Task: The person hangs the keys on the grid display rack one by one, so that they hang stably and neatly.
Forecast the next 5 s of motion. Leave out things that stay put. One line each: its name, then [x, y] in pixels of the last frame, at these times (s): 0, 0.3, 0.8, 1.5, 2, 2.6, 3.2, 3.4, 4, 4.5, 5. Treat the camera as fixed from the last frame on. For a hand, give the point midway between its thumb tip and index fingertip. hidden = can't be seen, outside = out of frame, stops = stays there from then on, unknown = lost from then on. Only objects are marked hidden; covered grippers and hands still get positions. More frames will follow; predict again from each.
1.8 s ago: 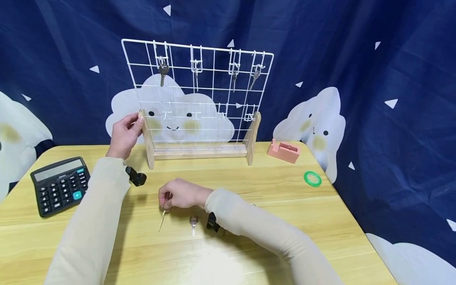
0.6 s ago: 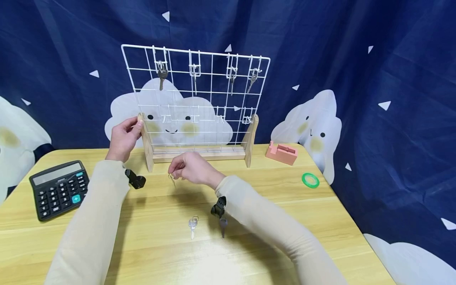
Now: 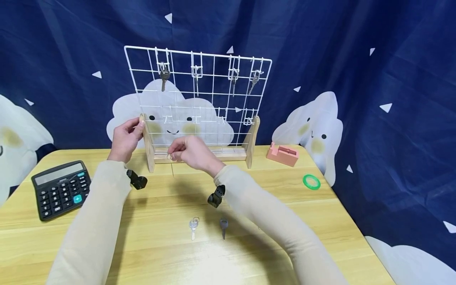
small metal key with ring: [171, 164] [167, 149] [165, 134] [168, 131] stops
right hand: [168, 156] [164, 141] [162, 123] [165, 122] [170, 131] [176, 167] [192, 200] [193, 208] [192, 219] stops

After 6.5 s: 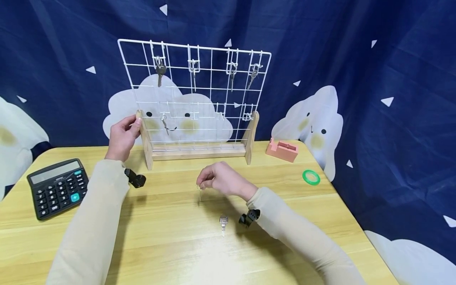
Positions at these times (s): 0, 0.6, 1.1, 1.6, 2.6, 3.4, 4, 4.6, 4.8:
round-headed silver key with ring: [199, 195] [201, 178] [197, 159] [196, 139] [196, 127] stops
right hand: [197, 187] [198, 172] [196, 151] [194, 130] [195, 117] [203, 135] [217, 165] [225, 198] [224, 208]

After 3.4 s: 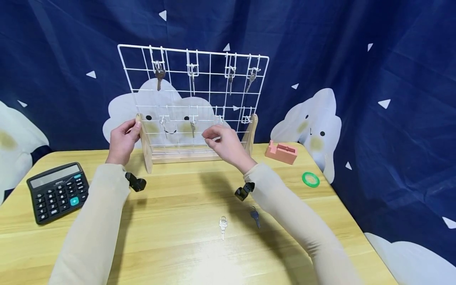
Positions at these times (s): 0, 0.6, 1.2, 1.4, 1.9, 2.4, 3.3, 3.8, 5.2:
square-headed silver key with ring: [223, 227] [223, 227] [223, 227] [223, 227] [223, 226] [223, 228] [227, 217] [226, 205] [222, 153]
right hand: [202, 138] [216, 167] [225, 200] [223, 210] [220, 222] [221, 221] [226, 208] [226, 197] [224, 144]

